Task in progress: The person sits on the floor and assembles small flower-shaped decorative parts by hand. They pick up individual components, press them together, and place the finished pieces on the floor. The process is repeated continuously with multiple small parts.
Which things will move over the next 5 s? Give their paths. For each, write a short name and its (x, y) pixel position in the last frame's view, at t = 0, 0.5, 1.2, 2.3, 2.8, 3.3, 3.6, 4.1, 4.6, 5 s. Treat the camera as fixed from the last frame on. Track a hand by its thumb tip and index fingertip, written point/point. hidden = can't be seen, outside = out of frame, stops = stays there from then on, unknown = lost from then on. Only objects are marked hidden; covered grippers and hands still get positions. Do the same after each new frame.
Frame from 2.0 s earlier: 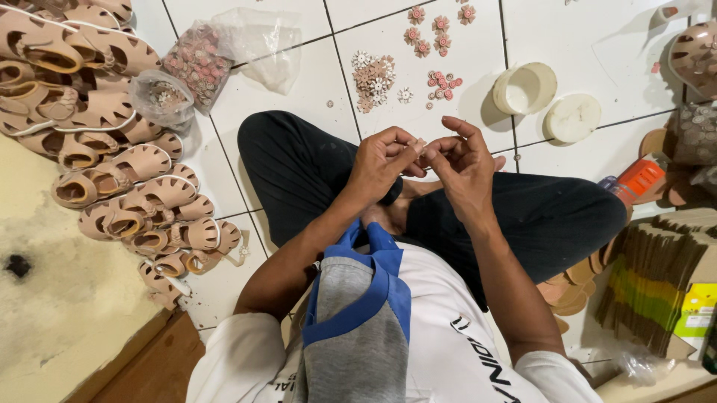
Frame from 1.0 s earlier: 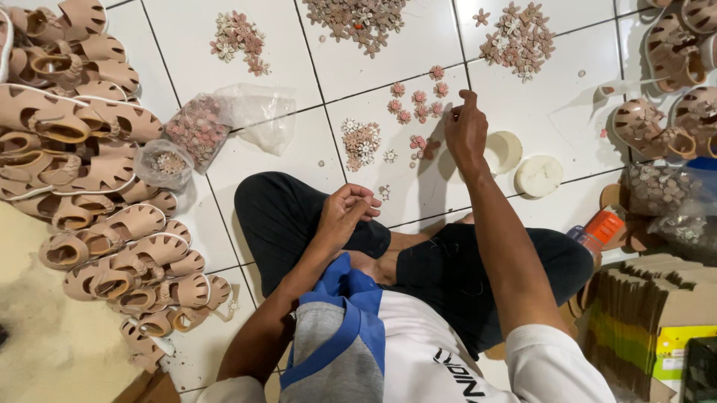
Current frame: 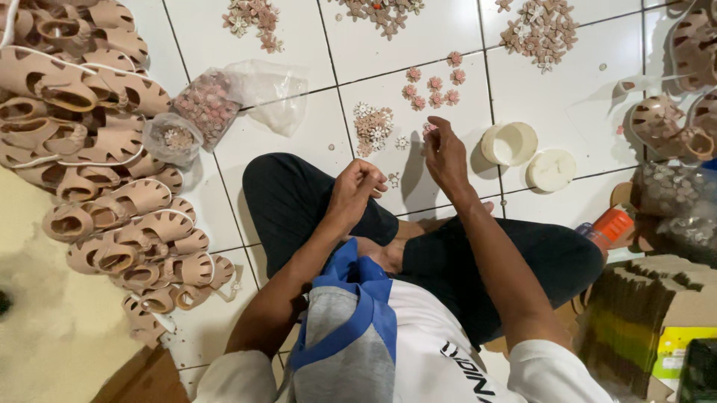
pink layered flower ornament: hidden hidden (400, 186) (399, 184) (393, 184) (420, 193) (413, 187) (416, 187) (410, 190) (402, 188)
small white petal cutout: (401, 142) (401, 151) (400, 180) hidden hidden hidden hidden hidden hidden hidden
left hand: (376, 170)/(378, 179) (375, 166)/(375, 182) (398, 186)/(400, 189) (394, 175)/(399, 177) (393, 173)/(395, 183) (413, 187)/(418, 187) (405, 178)/(416, 182) (408, 182)/(418, 186) (402, 181)/(411, 187) (394, 179)/(403, 184)
right hand: (422, 131)/(429, 107) (395, 150)/(403, 121) (406, 190)/(419, 165) (546, 132)/(509, 139) (426, 190)/(440, 163) (427, 192)/(440, 164) (423, 202)/(423, 191) (423, 202)/(418, 189) (438, 205)/(452, 197) (445, 155)/(461, 132)

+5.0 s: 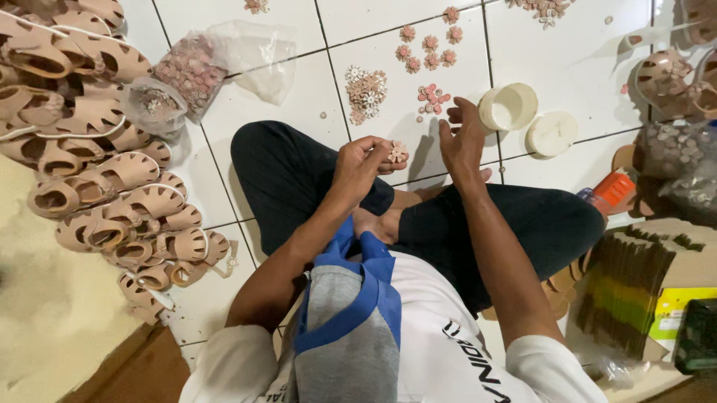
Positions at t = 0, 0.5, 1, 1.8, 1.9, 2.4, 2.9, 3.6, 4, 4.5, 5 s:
pink layered flower ornament: (395, 151) (387, 151) (399, 153) (409, 154) (408, 153) (413, 155) (413, 159) (417, 165) (416, 161) (418, 157) (437, 28)
small round flower centre: (419, 119) (421, 113) (436, 135) (419, 154) (416, 154) (418, 157) (413, 159) hidden hidden hidden hidden
left hand: (387, 142)/(397, 148) (379, 142)/(389, 149) (389, 144)/(399, 151) (400, 146)/(412, 152) (401, 146)/(412, 151) (403, 149)/(414, 155) (404, 151)/(414, 158) (415, 163)/(417, 162) (411, 160)/(414, 163) (413, 163)/(413, 155) (388, 148)/(385, 142)
right hand: (440, 116)/(456, 91) (416, 120)/(419, 97) (438, 135)/(456, 113) (426, 160)/(448, 134) (422, 163)/(442, 137) (418, 165)/(439, 141) (425, 160)/(449, 135) (424, 162)/(443, 136) (427, 162)/(443, 136) (425, 154)/(442, 129) (443, 9)/outside

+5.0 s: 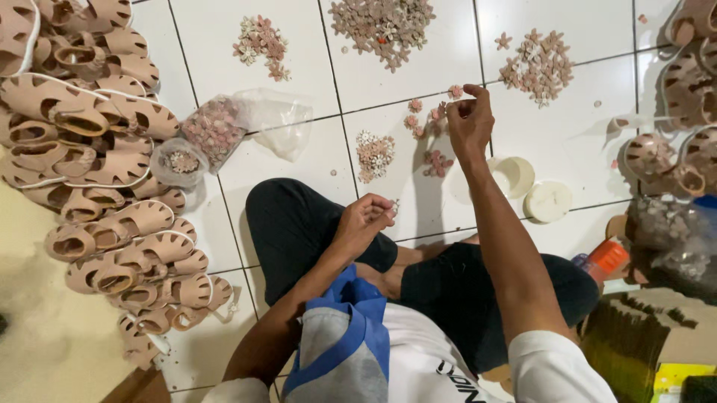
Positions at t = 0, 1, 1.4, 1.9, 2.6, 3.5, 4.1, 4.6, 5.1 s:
pink layered flower ornament: hidden hidden hidden hidden (394, 204) (396, 215) (421, 224) stops
left hand: (394, 214)/(392, 207) (379, 193)/(377, 205) (365, 201)/(365, 219) (371, 202)/(369, 214) (392, 205)/(385, 191) (393, 212)/(395, 209) (415, 217)/(423, 214) (411, 213)/(421, 220) (409, 214)/(419, 219)
right hand: (450, 95)/(466, 76) (408, 179)/(414, 152) (396, 174)/(409, 151) (383, 168)/(396, 143) (402, 197)/(413, 176) (479, 176)/(493, 174) (455, 219)/(457, 204) (435, 235)/(430, 224) (426, 237)/(423, 224)

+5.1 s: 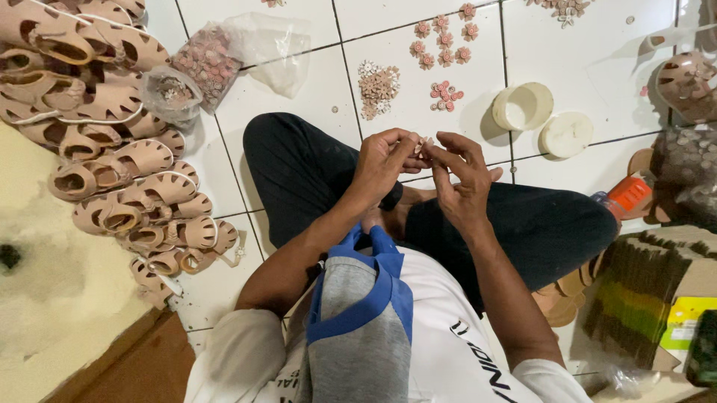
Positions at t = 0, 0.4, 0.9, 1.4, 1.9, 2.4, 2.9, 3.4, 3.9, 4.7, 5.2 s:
pink layered flower ornament: (423, 146) (425, 144) (423, 151) (420, 144) (418, 144) (410, 149) (397, 145) (396, 145) (418, 143) (423, 152) (427, 152)
left hand: (414, 136)/(425, 144) (417, 141)/(423, 147) (416, 142)/(420, 151) (416, 141)/(420, 149) (411, 141)/(416, 151) (403, 139)/(409, 148) (389, 135)/(394, 147) (390, 136)/(395, 145) (410, 133)/(419, 140) (416, 145)/(425, 149) (425, 157)/(425, 155)
right hand: (433, 160)/(429, 144) (433, 167)/(425, 145) (443, 165)/(439, 149) (425, 169)/(423, 145) (421, 172)/(419, 150) (465, 129)/(483, 105) (447, 94)/(464, 67) (449, 96)/(468, 72) (437, 149)/(458, 128) (436, 148)/(453, 122) (437, 152)/(453, 129)

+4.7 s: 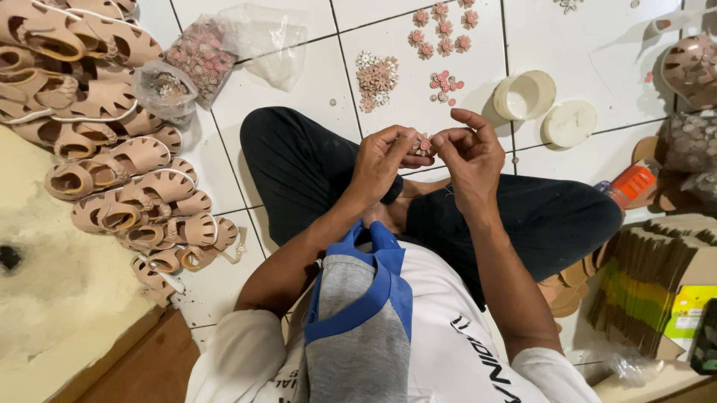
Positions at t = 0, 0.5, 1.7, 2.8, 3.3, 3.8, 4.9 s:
pink layered flower ornament: (422, 144) (427, 144) (428, 145) (424, 155) (409, 105) (404, 16) (404, 21)
left hand: (416, 137)/(425, 142) (425, 150)/(425, 148) (418, 147)/(419, 151) (425, 151)/(423, 152) (408, 94)/(411, 97) outside (380, 85)/(370, 81)
right hand: (436, 140)/(453, 114) (437, 144)/(453, 120) (439, 145)/(449, 119) (432, 155)/(448, 125) (444, 144)/(467, 114) (468, 153)/(482, 132) (446, 163)/(463, 137)

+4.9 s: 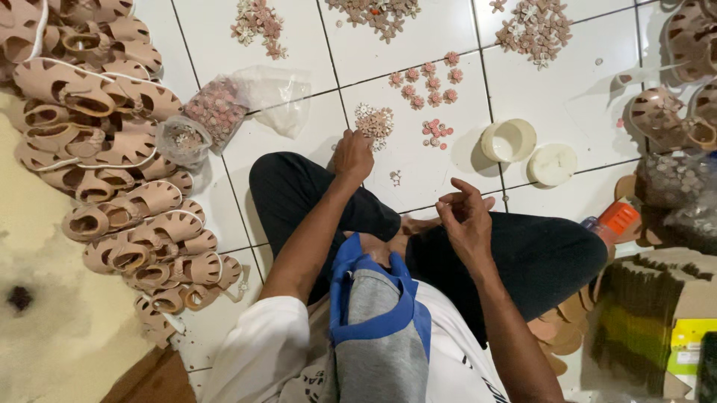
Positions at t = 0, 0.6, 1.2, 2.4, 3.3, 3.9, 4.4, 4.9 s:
pale pink layered flower piece: hidden (403, 182) (411, 188) (420, 178) (429, 180) (427, 179) (419, 189) (419, 187)
left hand: (376, 134)/(367, 131) (403, 179)/(399, 168) (411, 183)/(415, 181) (416, 174)/(420, 175) (419, 176)/(429, 182) (418, 179)/(425, 185) (413, 182)/(417, 192) (411, 181)/(418, 188)
right hand: (439, 204)/(454, 180) (413, 182)/(426, 157) (455, 171)/(461, 154) (477, 169)/(473, 159) (431, 195)/(431, 182) (429, 197)/(426, 181) (446, 209)/(453, 195) (439, 207)/(449, 183)

